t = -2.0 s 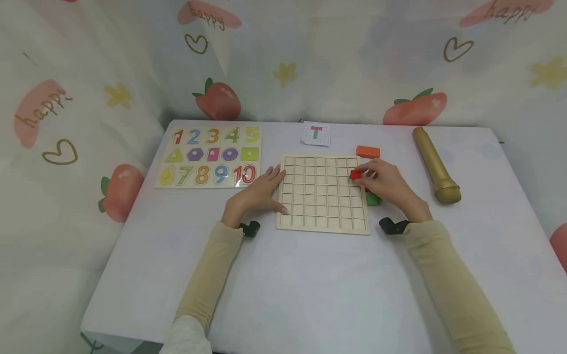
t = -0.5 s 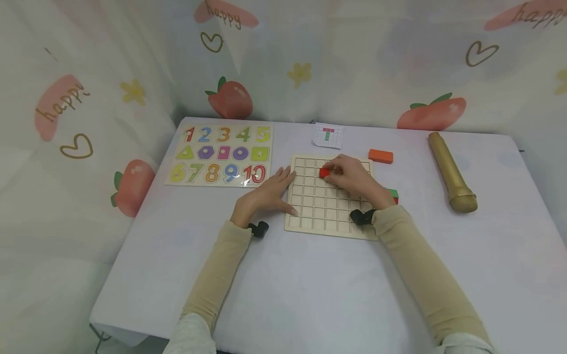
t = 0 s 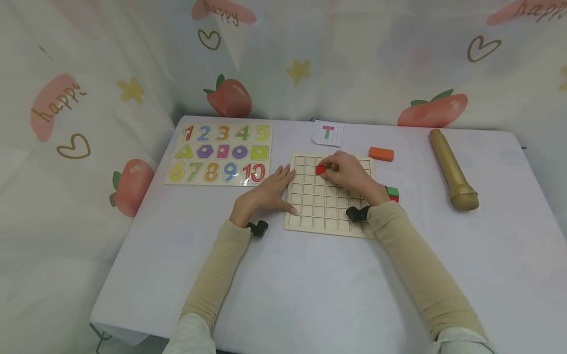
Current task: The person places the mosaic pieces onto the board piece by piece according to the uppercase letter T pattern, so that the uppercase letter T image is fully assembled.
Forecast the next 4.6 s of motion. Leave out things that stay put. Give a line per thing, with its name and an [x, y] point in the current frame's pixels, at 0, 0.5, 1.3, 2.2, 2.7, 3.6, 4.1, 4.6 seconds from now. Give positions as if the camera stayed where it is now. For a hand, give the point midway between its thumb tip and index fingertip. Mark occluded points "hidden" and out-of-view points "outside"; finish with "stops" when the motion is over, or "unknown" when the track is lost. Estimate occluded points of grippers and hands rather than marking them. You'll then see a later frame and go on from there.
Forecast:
right hand: [331, 170] [330, 170] [338, 172] [371, 179] [386, 181] [388, 189] stops

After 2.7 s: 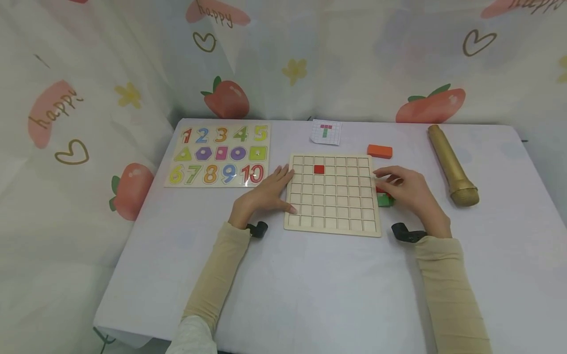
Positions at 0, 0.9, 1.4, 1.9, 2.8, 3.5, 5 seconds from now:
red square tile: [380, 189] [381, 186] [382, 185] [382, 184] [382, 177] [364, 174] [332, 171]
right hand: [384, 179] [387, 186] [388, 185] [391, 186] [392, 179] [374, 175] [340, 171]

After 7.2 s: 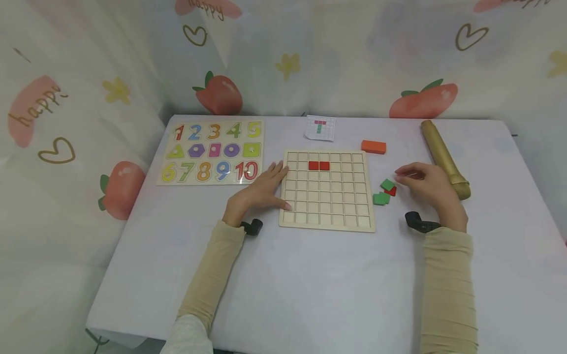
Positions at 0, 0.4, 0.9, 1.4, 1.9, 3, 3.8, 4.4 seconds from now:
red square tile: [391, 192] [391, 192] [390, 188] [390, 184] [392, 184] [389, 178] [375, 171] [353, 166]
right hand: [403, 175] [407, 188] [401, 188] [402, 187] [404, 186] [399, 181] [387, 173] [365, 167]

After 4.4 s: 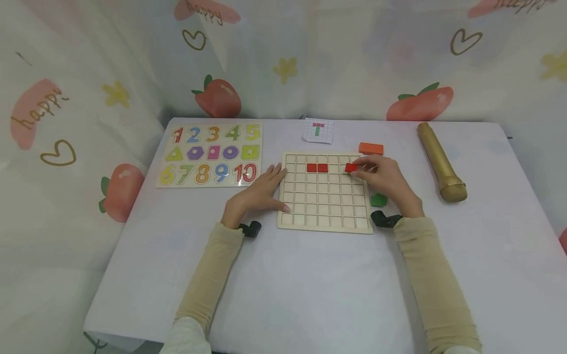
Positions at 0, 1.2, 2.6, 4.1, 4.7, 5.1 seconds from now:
red square tile: [351, 168] [333, 168] stops
green square tile: [377, 201] [377, 201] [377, 201] [368, 188] [351, 185] [340, 182]
right hand: [363, 169] [345, 169] [380, 190] [380, 188] [360, 182] [350, 179]

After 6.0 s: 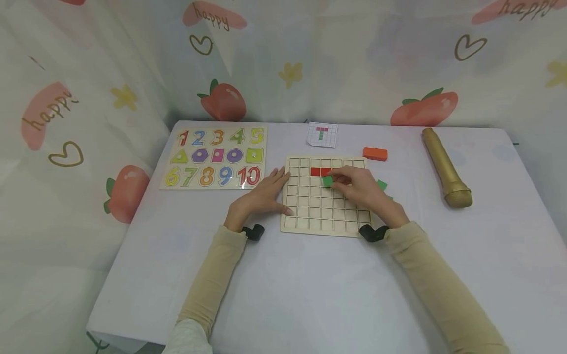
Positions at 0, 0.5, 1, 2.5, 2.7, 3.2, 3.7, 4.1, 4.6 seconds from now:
right hand: [339, 180] [338, 180] [337, 181] [388, 177] [390, 178] [387, 183] [388, 184] [387, 183] [386, 178]

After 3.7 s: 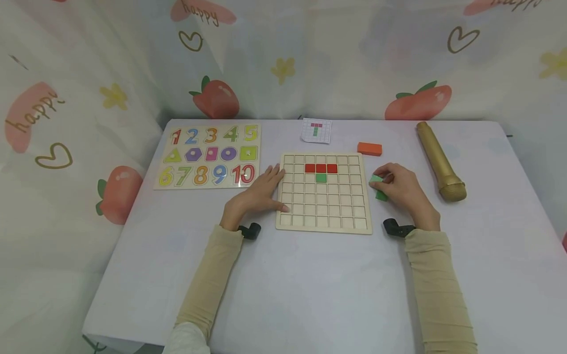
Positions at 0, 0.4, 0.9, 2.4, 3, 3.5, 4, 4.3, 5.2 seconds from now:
green square tile: [376, 179] [375, 179] [375, 174] [335, 182] [319, 188] [323, 183] [321, 186] stops
right hand: [382, 179] [382, 179] [381, 174] [344, 183] [331, 185] [334, 182] [332, 188] [332, 189] [379, 180]

